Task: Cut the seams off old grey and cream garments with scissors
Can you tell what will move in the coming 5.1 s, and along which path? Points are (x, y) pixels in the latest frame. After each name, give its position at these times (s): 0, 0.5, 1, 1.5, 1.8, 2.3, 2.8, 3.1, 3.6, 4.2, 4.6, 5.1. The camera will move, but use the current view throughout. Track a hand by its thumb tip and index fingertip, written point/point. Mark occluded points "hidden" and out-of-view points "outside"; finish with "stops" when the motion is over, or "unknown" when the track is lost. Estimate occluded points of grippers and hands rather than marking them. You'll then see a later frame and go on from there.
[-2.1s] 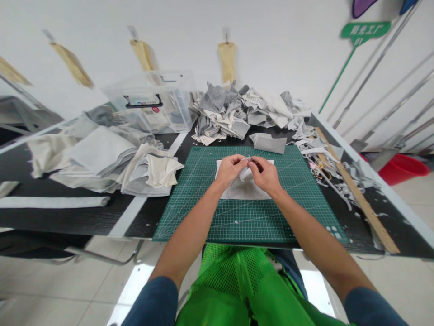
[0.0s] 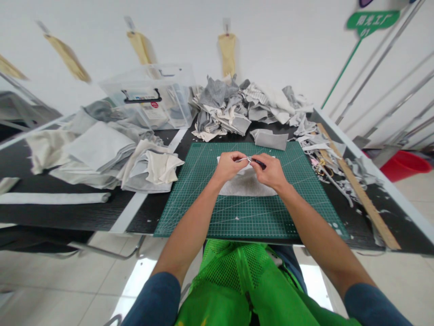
small black thread scissors: (256, 161) (263, 158) (268, 157) (261, 159) (256, 160) (257, 160) (258, 160) (258, 160) (258, 160) (259, 160) (265, 158) (262, 160)
right hand: (251, 163)/(249, 161) (255, 157)/(253, 157) (257, 153)/(257, 161) unknown

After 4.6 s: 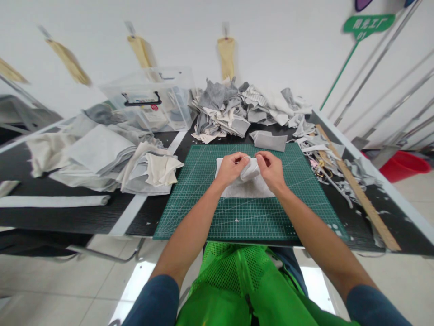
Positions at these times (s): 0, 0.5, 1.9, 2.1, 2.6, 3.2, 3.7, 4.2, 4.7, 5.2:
left hand: (251, 160)/(250, 162) (251, 161)/(244, 158) (217, 151)/(218, 144) (216, 152)/(218, 148) (248, 162)/(250, 159) (252, 162)/(250, 162) (254, 163)/(253, 163) (250, 160)/(248, 160) (247, 159)/(245, 158) (247, 159)/(244, 159)
right hand: (257, 156)/(254, 156) (249, 163)/(249, 160) (259, 165)/(262, 163) (263, 164)/(262, 165) (252, 163)/(252, 164) (253, 160)/(254, 164) (253, 162)/(254, 162) (259, 158)/(258, 152) (255, 165)/(255, 147) (253, 162)/(258, 150)

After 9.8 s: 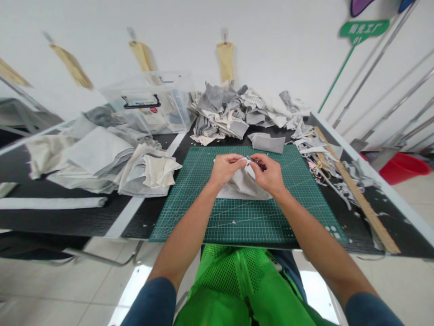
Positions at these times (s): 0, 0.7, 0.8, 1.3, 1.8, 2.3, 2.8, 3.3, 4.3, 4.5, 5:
light grey fabric piece: (243, 183) (242, 184) (242, 184) (243, 184) (242, 184) (244, 182) (237, 176) (232, 177) (234, 180) (237, 184) (237, 188)
small black thread scissors: (257, 163) (254, 165) (254, 165) (255, 165) (255, 165) (262, 161) (259, 167) (264, 163) (268, 161) (266, 161) (264, 162)
left hand: (248, 163)/(246, 161) (243, 164)/(246, 162) (242, 164)/(246, 162) (243, 164)/(246, 163) (244, 165)/(247, 163) (246, 162)/(246, 162) (222, 145)/(224, 151) (217, 153)/(219, 149) (233, 163)/(229, 162) (240, 169)/(243, 158) (248, 162)/(247, 165)
right hand: (251, 164)/(249, 159) (249, 169)/(248, 163) (250, 169)/(249, 163) (251, 169)/(249, 163) (251, 168)/(248, 163) (256, 161)/(257, 156) (253, 172)/(254, 172) (260, 166)/(258, 168) (257, 161)/(259, 161) (253, 162)/(255, 165) (253, 163)/(255, 169)

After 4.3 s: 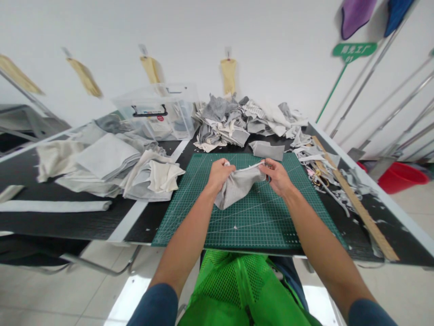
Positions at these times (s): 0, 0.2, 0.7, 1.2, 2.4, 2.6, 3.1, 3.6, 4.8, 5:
small black thread scissors: (269, 168) (267, 168) (265, 169) (263, 170) (257, 169) stops
left hand: (235, 169)/(232, 169) (243, 175)/(245, 165) (250, 168)/(249, 172) (253, 167)/(250, 174) (248, 166)/(248, 166) (249, 166)/(250, 166) (250, 167)/(252, 166) (251, 168)/(251, 167) (246, 164)/(244, 166) (246, 163)/(246, 164)
right hand: (258, 168)/(260, 168) (255, 168)/(256, 171) (255, 170)/(256, 175) (252, 169)/(252, 169) (251, 170)/(250, 166) (251, 170)/(250, 165) (251, 170)/(250, 166) (253, 168)/(251, 168) (254, 167)/(253, 162) (253, 170)/(250, 160)

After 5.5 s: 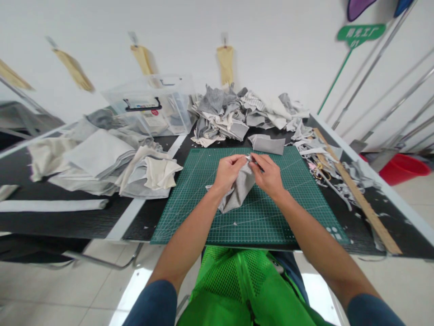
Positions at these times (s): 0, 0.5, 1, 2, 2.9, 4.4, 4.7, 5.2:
small black thread scissors: (256, 162) (256, 162) (259, 162) (262, 163) (255, 171) (262, 164) (266, 163) (262, 162)
left hand: (247, 160)/(249, 159) (248, 160)/(249, 159) (246, 159)/(248, 159) (247, 159)/(249, 160) (230, 149)/(229, 158) (248, 170)/(245, 169) (243, 171)/(243, 167) (247, 164)/(245, 160)
right hand: (252, 165)/(248, 155) (252, 164)/(247, 156) (253, 163)/(251, 156) (258, 161)/(252, 158) (250, 176)/(248, 173) (253, 168)/(253, 163) (253, 164)/(253, 164) (254, 164)/(254, 158)

